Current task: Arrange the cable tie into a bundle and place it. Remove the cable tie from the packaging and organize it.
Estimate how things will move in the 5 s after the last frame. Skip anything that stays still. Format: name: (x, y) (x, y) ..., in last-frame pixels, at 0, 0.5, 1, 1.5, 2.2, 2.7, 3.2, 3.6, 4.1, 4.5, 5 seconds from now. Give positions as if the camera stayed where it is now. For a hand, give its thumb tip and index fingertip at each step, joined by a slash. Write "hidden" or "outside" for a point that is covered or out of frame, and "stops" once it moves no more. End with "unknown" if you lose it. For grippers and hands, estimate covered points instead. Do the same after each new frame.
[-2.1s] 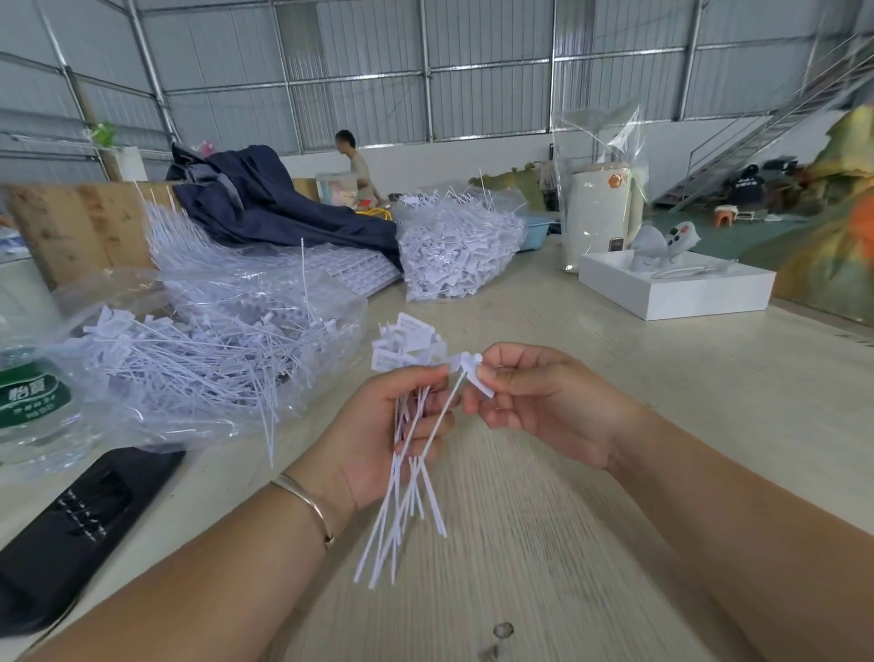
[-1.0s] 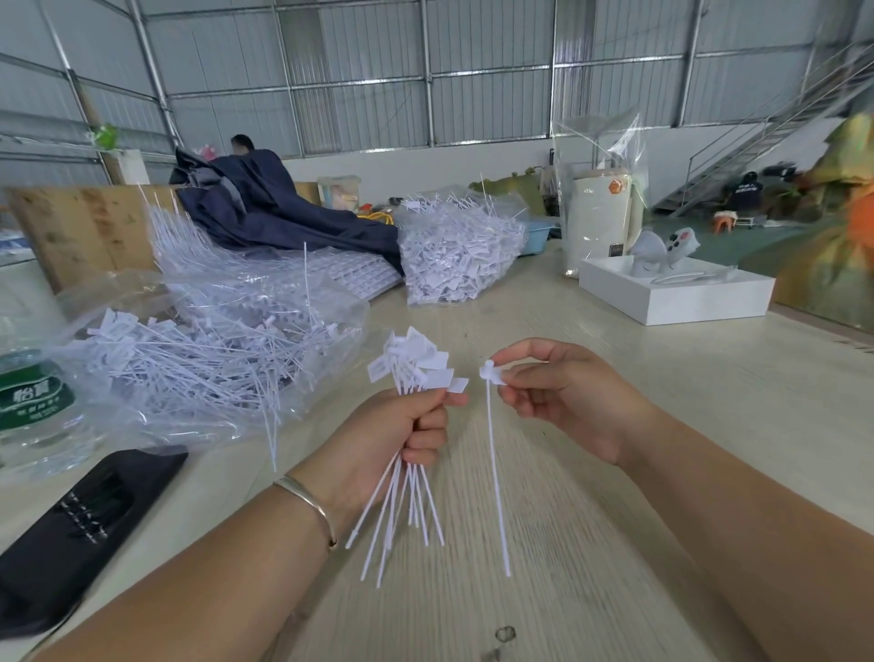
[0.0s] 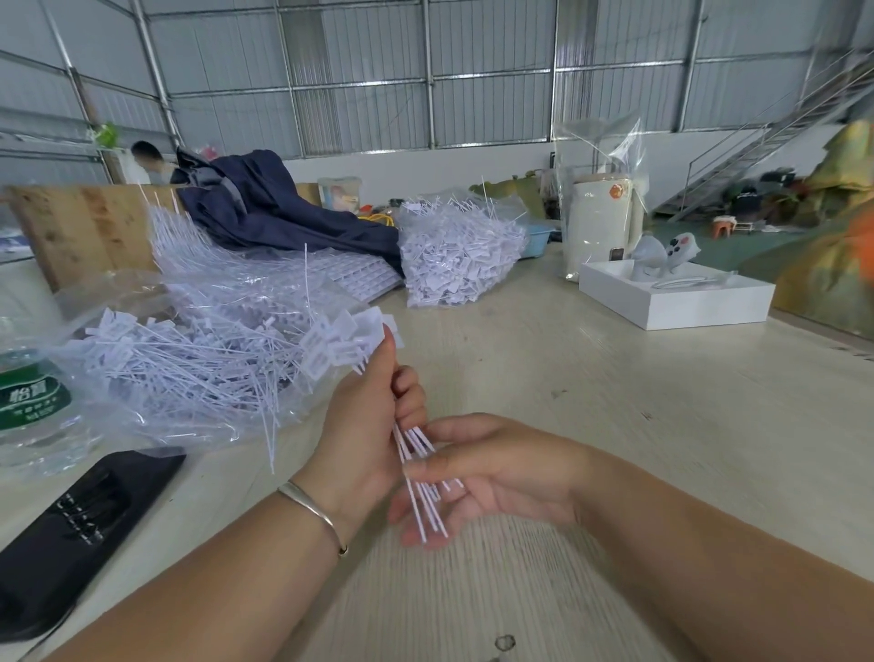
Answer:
bundle of white tag cable ties: (388, 410) (420, 346) (334, 253) (139, 343) hidden hidden hidden hidden hidden hidden hidden
flat clear pack of cable tie strips: (326, 274) (326, 274) (326, 274) (326, 274) (326, 274) (326, 274) (326, 274) (326, 274) (297, 273) (303, 250) (351, 212)
left hand: (390, 319)/(392, 370) (462, 359)/(475, 385) (338, 290)/(365, 305) (201, 350)/(209, 354) (271, 305)/(251, 299) (221, 231)/(226, 242) (194, 256)/(182, 268) (218, 265)/(186, 291) (229, 277)/(228, 293) (231, 238)/(234, 233) (338, 174)/(343, 170)
right hand: (405, 476)/(389, 477) (449, 401)/(468, 431) (434, 434)/(433, 424) (437, 446)/(431, 439) (440, 450)/(434, 448) (412, 342)/(413, 351) (313, 316)/(330, 311) (332, 286)/(334, 304) (334, 309)/(342, 324) (350, 301)/(356, 315) (365, 232)/(416, 191)

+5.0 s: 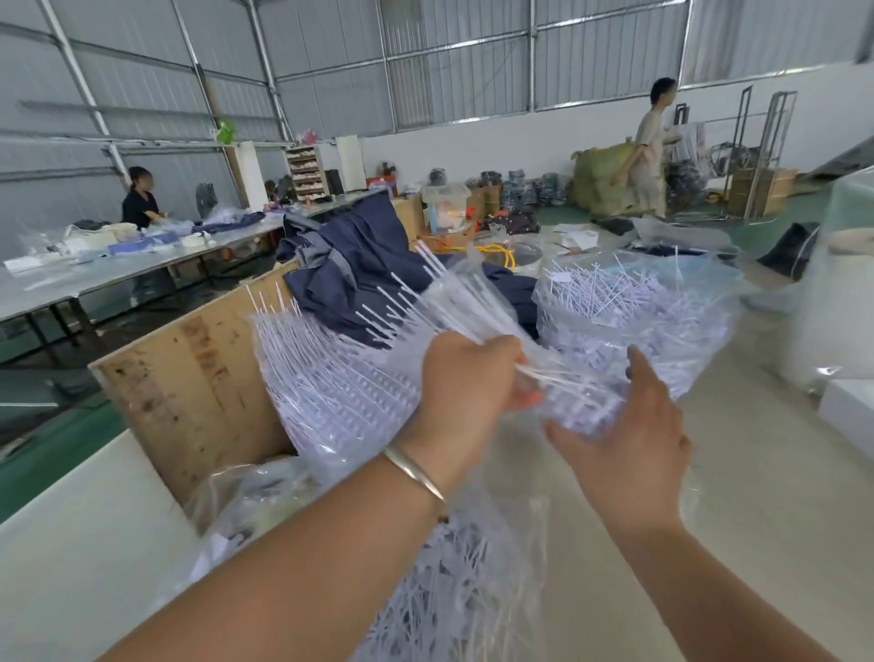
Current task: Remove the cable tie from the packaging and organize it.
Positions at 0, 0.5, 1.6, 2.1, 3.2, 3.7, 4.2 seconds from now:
flat clear pack of cable tie strips: (505, 355) (661, 473) outside outside outside outside outside
left hand: (513, 360)/(526, 365) (799, 630)/(759, 625) outside outside outside outside outside
right hand: (540, 422)/(623, 352) (769, 595)/(820, 550) outside outside outside outside outside

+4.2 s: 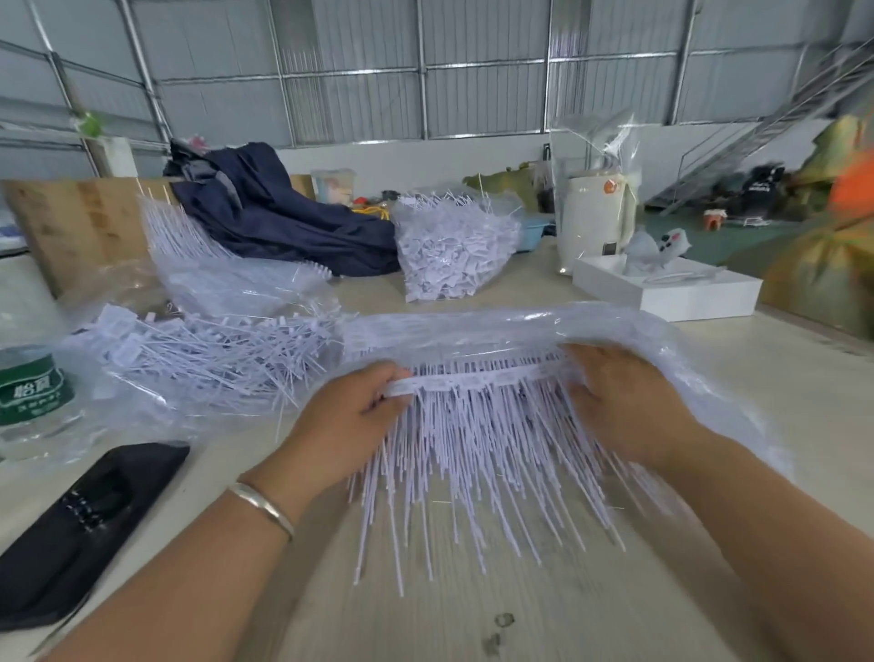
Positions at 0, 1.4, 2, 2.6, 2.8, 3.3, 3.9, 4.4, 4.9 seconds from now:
strip of joined white cable ties: (498, 377) (563, 142) (522, 357) (556, 377) (558, 372) (575, 365) (562, 380) (567, 369) (556, 367)
left hand: (409, 389)/(418, 393) (380, 274)/(377, 286) (361, 374)/(388, 370) (415, 391)/(426, 374) (420, 396)/(420, 399) (429, 382)/(430, 383) (440, 381)/(445, 389) (436, 368)/(433, 373) (439, 391)/(440, 389)
right hand: (572, 375)/(558, 332) (599, 147)/(598, 162) (547, 344)/(584, 339) (445, 386)/(467, 392) (462, 385)/(477, 387) (464, 367)/(511, 388) (455, 372)/(483, 405) (461, 375)/(501, 389) (462, 390)/(478, 375)

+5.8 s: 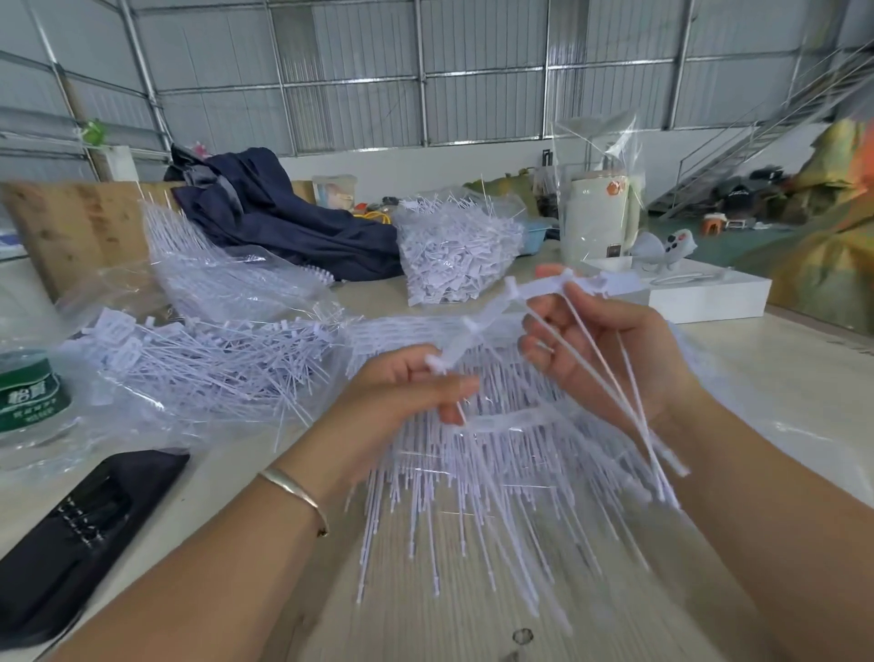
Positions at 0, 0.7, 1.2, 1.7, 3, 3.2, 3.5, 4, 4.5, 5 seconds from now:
strip of joined white cable ties: (553, 285) (579, 345) (603, 406) (617, 392) (616, 400) (615, 401) (616, 394) (613, 389) (645, 375) (619, 383)
small bunch of white tag cable ties: hidden hidden hidden hidden hidden hidden hidden hidden (381, 433) (386, 451)
left hand: (478, 382)/(467, 391) (433, 362)/(404, 386) (468, 405)/(448, 424) (439, 366)/(437, 388) (453, 392)/(447, 396) (456, 401)/(451, 401) (456, 395)/(445, 397) (456, 452)/(446, 453) (421, 400)/(400, 410) (454, 359)/(440, 391)
right hand: (559, 290)/(533, 272) (693, 312)/(688, 309) (461, 399)/(469, 418) (486, 383)/(491, 400) (468, 371)/(531, 397) (466, 384)/(517, 402) (470, 377)/(501, 398) (483, 417)/(504, 433) (508, 354)/(546, 377) (504, 362)/(514, 384)

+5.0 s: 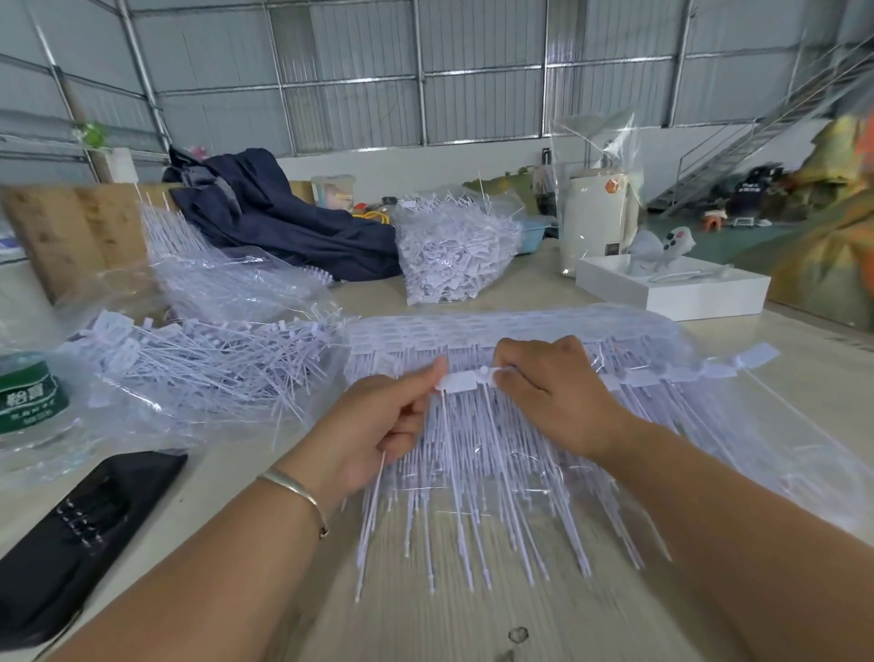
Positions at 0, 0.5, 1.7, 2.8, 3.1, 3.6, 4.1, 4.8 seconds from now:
strip of joined white cable ties: (615, 381) (599, 384) (608, 396) (599, 378) (607, 362) (588, 378) (556, 363) (555, 365)
small bunch of white tag cable ties: (382, 450) (382, 444) (381, 447) (392, 435) (374, 418) (393, 450) (385, 437) (401, 442)
left hand: (450, 358)/(436, 390) (447, 386)/(427, 387) (431, 380)/(431, 393) (442, 399)/(422, 419) (417, 371)/(404, 382) (457, 365)/(440, 388) (436, 369)/(421, 372) (443, 356)/(429, 370)
right hand: (500, 360)/(511, 382) (486, 379)/(531, 395) (505, 366)/(489, 377) (509, 388)/(467, 401) (542, 349)/(499, 348) (499, 364)/(477, 370) (471, 350)/(515, 370) (472, 351)/(497, 374)

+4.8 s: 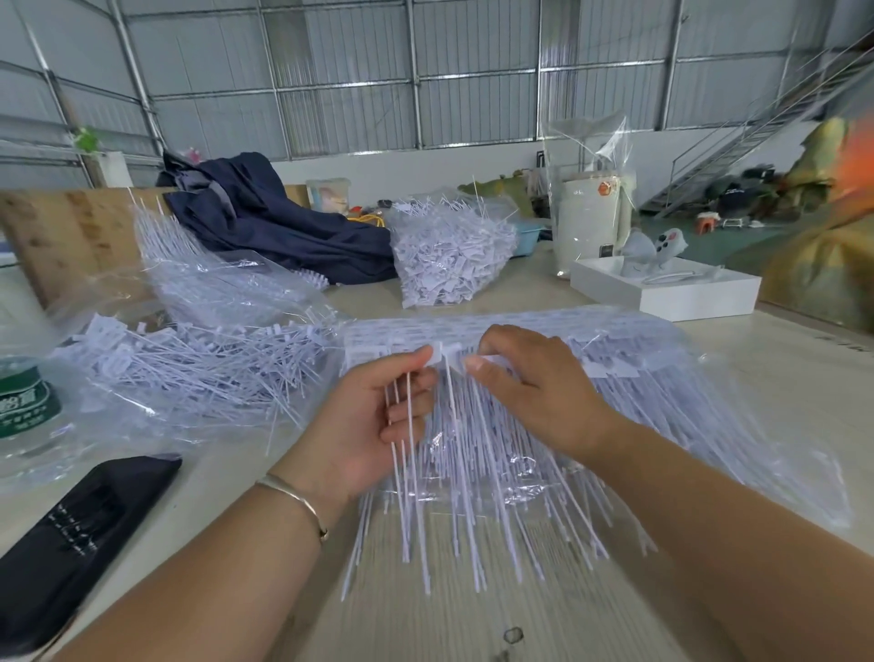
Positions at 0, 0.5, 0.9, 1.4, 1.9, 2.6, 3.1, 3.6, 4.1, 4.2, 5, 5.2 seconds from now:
strip of joined white cable ties: (549, 366) (546, 379) (555, 392) (566, 406) (559, 365) (541, 376) (522, 362) (542, 367) (531, 374) (532, 374) (546, 361) (553, 360)
small bunch of white tag cable ties: (396, 444) (384, 445) (385, 441) (381, 463) (371, 439) (384, 441) (424, 436) (406, 440) (401, 442) (401, 443) (386, 448) (397, 444)
left hand: (437, 358)/(423, 373) (439, 384)/(423, 385) (448, 397)/(443, 404) (461, 477)/(449, 482) (426, 373)/(402, 375) (442, 390)/(420, 388) (463, 361)/(463, 373) (453, 369)/(438, 382) (450, 394)/(434, 398) (452, 394)/(439, 399) (450, 406)/(422, 394) (436, 365)/(418, 398)
right hand: (466, 353)/(492, 375) (495, 348)/(513, 374) (473, 369)/(501, 399) (490, 407)/(538, 416) (522, 333)/(538, 361) (493, 362)/(507, 380) (465, 372)/(488, 396) (479, 346)/(518, 376) (472, 365)/(524, 388) (476, 367)/(521, 391) (477, 346)/(538, 365) (495, 340)/(533, 367)

